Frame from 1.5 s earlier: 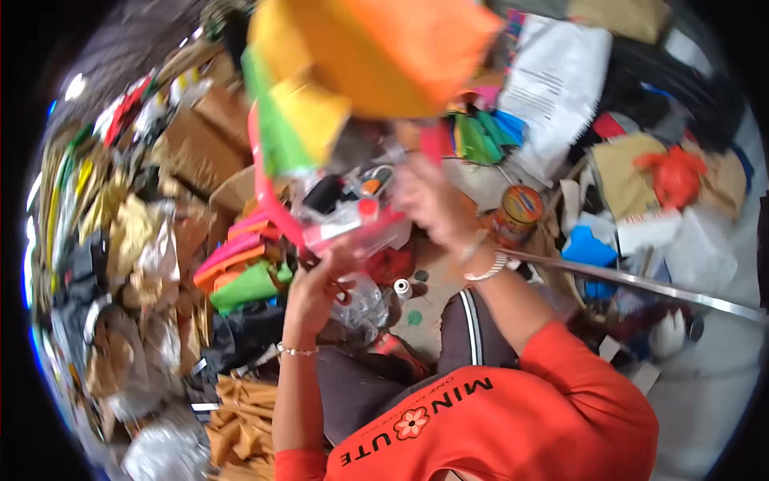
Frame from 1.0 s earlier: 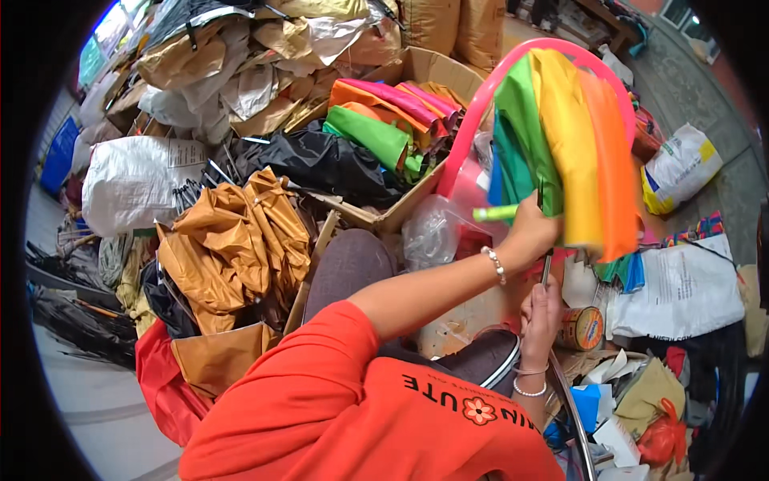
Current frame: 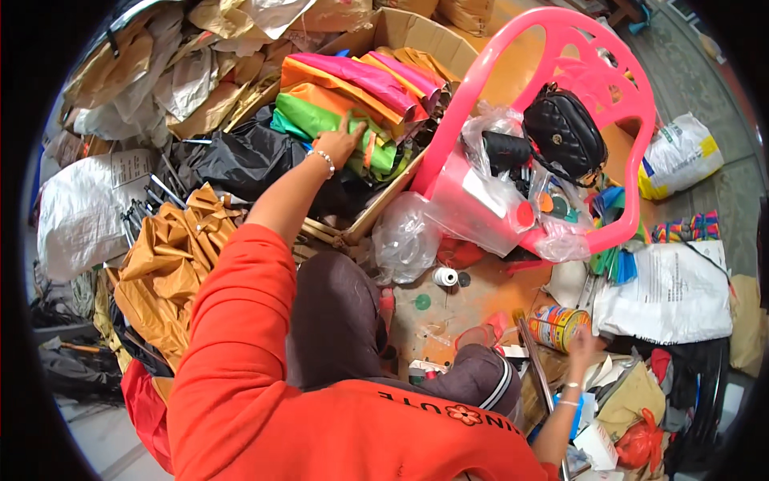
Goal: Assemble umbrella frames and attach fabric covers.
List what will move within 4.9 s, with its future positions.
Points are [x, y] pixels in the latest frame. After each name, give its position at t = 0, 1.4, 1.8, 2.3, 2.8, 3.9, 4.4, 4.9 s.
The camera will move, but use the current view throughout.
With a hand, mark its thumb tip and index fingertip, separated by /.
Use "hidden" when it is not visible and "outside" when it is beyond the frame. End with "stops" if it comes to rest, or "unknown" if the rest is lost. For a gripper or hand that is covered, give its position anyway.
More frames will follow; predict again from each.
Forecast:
rainbow umbrella: [336, 120] [356, 338] [387, 265] [325, 415] [513, 240] [511, 267] [445, 185] [313, 379]
green-handled thread snips: hidden [115, 284] [112, 73] [319, 57] hidden [207, 213] hidden hidden
left hand: [345, 139]/[349, 130] [171, 332]/[170, 255] [180, 139]/[212, 92] [419, 162]/[436, 67] unknown
right hand: [580, 340]/[584, 330] [376, 288]/[383, 258] [524, 290]/[519, 277] [647, 285]/[641, 140] [599, 208]/[570, 197] [722, 207]/[710, 192] [578, 72]/[561, 88] [318, 224]/[294, 250]

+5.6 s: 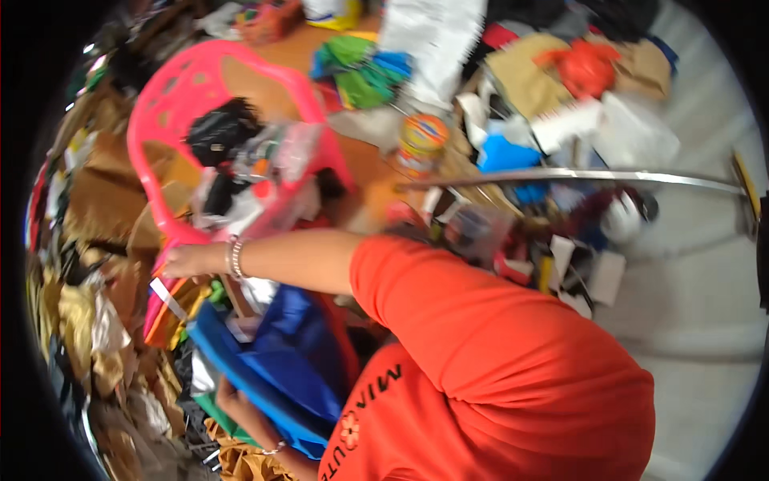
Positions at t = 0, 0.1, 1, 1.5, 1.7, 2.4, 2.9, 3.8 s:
rainbow umbrella: [276, 361] [264, 348] [290, 343] [285, 347] [290, 348] [261, 402] [231, 431] [234, 417]
green-handled thread snips: hidden hidden hidden hidden hidden [255, 397] [215, 449] [191, 419]
needle with white thread: hidden hidden hidden hidden hidden hidden [175, 399] [188, 367]
left hand: [242, 379]/[240, 370] [220, 380]/[223, 372] [252, 368]/[246, 356] [265, 358]/[256, 348] [267, 358]/[258, 347] [249, 394]/[230, 384] [222, 433]/[208, 430] [194, 410]/[176, 398]
right hand: [165, 267]/[178, 272] [196, 251]/[197, 244] [644, 120]/[647, 118] [643, 117]/[640, 115] [658, 105]/[658, 95] [164, 334]/[171, 343] [199, 424]/[204, 414] [205, 382]/[202, 386]

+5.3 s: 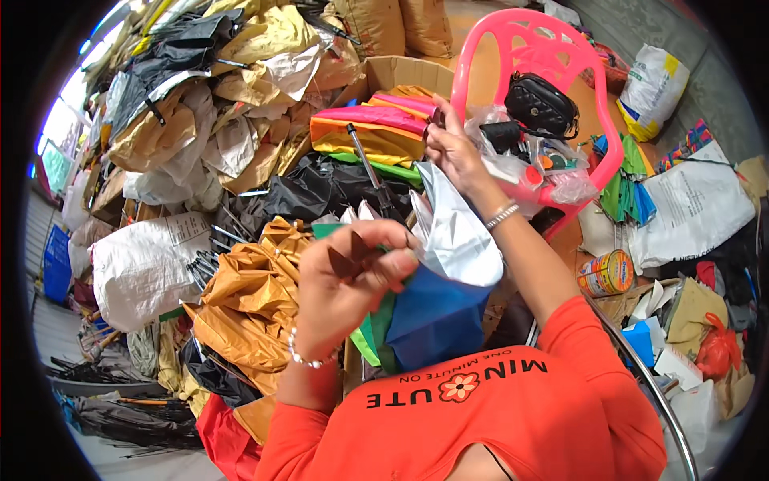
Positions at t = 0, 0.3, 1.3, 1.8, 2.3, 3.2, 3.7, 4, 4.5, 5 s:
rainbow umbrella: [427, 277] [425, 279] [426, 296] [432, 295] [438, 291] [440, 301] [430, 284] [441, 259] [417, 258] [404, 262]
green-handled thread snips: [350, 256] [340, 283] [339, 244] [336, 252] [342, 252] [344, 248] [316, 237] hidden hidden hidden
needle with white thread: hidden hidden [436, 192] [398, 213] [391, 220] [386, 225] [473, 243] [473, 279] [471, 352] [463, 436]
left hand: [410, 263]/[407, 247] [398, 289]/[391, 271] [379, 236]/[390, 223] [387, 242]/[392, 227] [388, 243]/[388, 225] [391, 247]/[397, 232] [351, 231]/[357, 229] [386, 212]/[392, 216] [327, 205]/[339, 201] [292, 190]/[315, 190]
right hand: [430, 122]/[424, 104] [372, 176]/[368, 204] [466, 189]/[454, 176] [438, 216]/[430, 211] [431, 220]/[423, 218] [439, 213]/[413, 222] [480, 207]/[472, 207] [600, 385]/[589, 382] [622, 410]/[606, 401] [593, 401]/[598, 408]

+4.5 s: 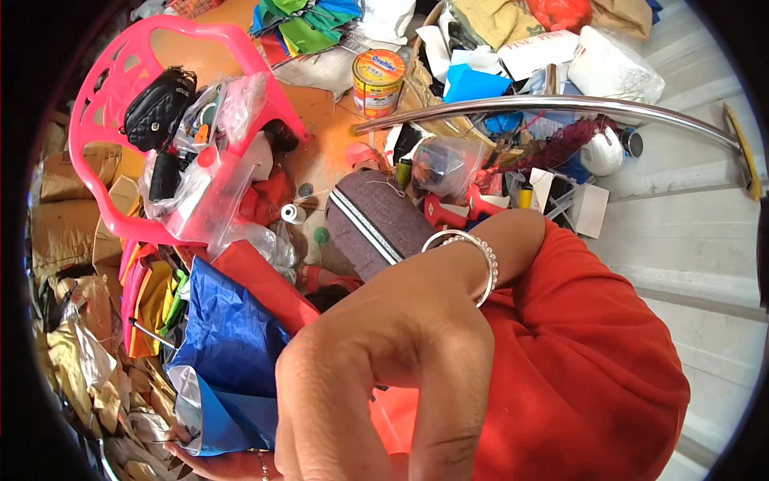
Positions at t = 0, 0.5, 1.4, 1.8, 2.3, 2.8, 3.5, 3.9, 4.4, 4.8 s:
rainbow umbrella: [234, 355] [242, 357] [214, 416] [215, 469] [226, 417] [238, 421] [218, 435] [218, 438] [209, 430] [206, 425]
green-handled thread snips: hidden hidden [190, 443] outside [201, 431] [187, 416] [170, 472] [181, 470] [177, 465] [177, 460]
black-handled pliers: hidden hidden [429, 173] [165, 287] [126, 363] [177, 379] hidden [108, 447] [117, 436] [115, 441]
needle with white thread: [281, 430] outside stops
left hand: [178, 438]/[176, 423] [172, 449]/[170, 434] [179, 418]/[174, 408] [223, 480]/[212, 474] [196, 405]/[189, 395] [185, 395]/[185, 388] [161, 453]/[156, 443] [179, 459]/[181, 451] stops
right hand: outside [506, 170]/[519, 162] [413, 126]/[403, 138] [124, 274]/[135, 291] [77, 330]/[76, 351] [203, 364]/[155, 389] unknown

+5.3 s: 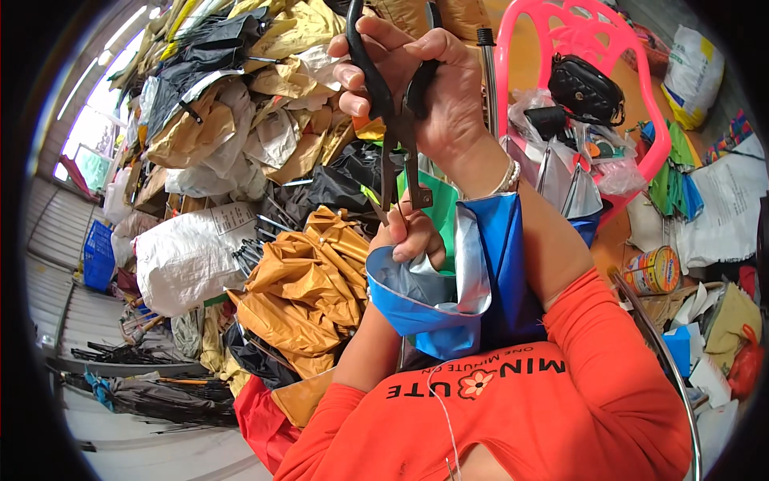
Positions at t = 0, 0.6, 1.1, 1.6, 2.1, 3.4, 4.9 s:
rainbow umbrella: [469, 259] [475, 261] [477, 263] [480, 262] [490, 271] [496, 269] [464, 242]
green-handled thread snips: [376, 207] [381, 203] [385, 205] [388, 202] [395, 215] [368, 230] hidden
black-handled pliers: [399, 118] [400, 120] [409, 121] [409, 120] [415, 120] [429, 128] [657, 411]
left hand: [384, 205]/[412, 192] [392, 208]/[421, 184] [392, 207]/[429, 182] [396, 208]/[438, 185] [415, 215]/[436, 205] [418, 229]/[435, 211] [308, 201]/[350, 206]
right hand: [430, 43]/[364, 17] [420, 48]/[381, 31] [433, 45]/[392, 28] [429, 46]/[389, 25] [393, 24]/[322, 47] [449, 80]/[416, 100] [653, 417]/[652, 424]

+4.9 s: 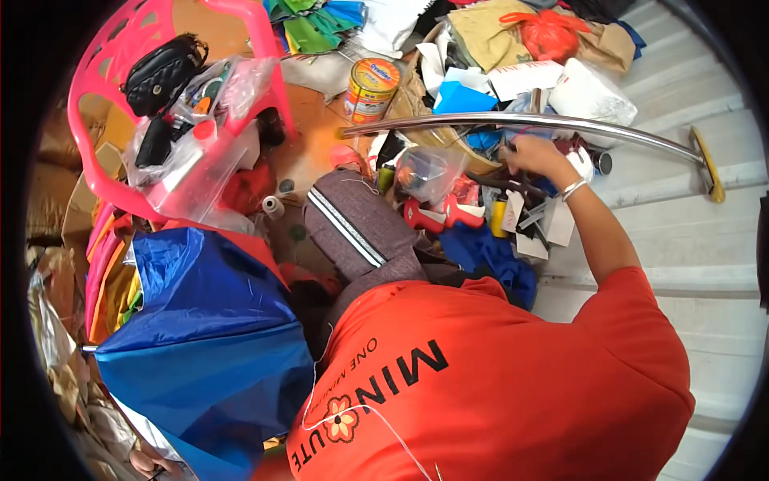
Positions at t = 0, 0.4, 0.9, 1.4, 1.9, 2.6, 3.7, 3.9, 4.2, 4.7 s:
rainbow umbrella: [198, 343] [203, 333] [203, 343] [201, 331] [158, 321] [205, 427] [198, 385] [202, 408] [213, 375] [204, 450]
needle with white thread: [402, 445] [402, 445] [402, 445] [402, 445] [317, 423] [211, 369] [256, 380] [265, 382] [255, 328] [170, 409]
left hand: outside/[149, 456] [146, 475]/[152, 455] outside/[161, 469] [157, 426]/[149, 410] [189, 417]/[173, 402] [187, 445]/[168, 444] [151, 460]/[148, 449] [152, 460]/[144, 454] [173, 457]/[161, 451] [176, 459]/[162, 454]
right hand: [514, 162]/[521, 165] [504, 162]/[511, 168] [481, 154]/[491, 154] [423, 142]/[417, 146] unknown

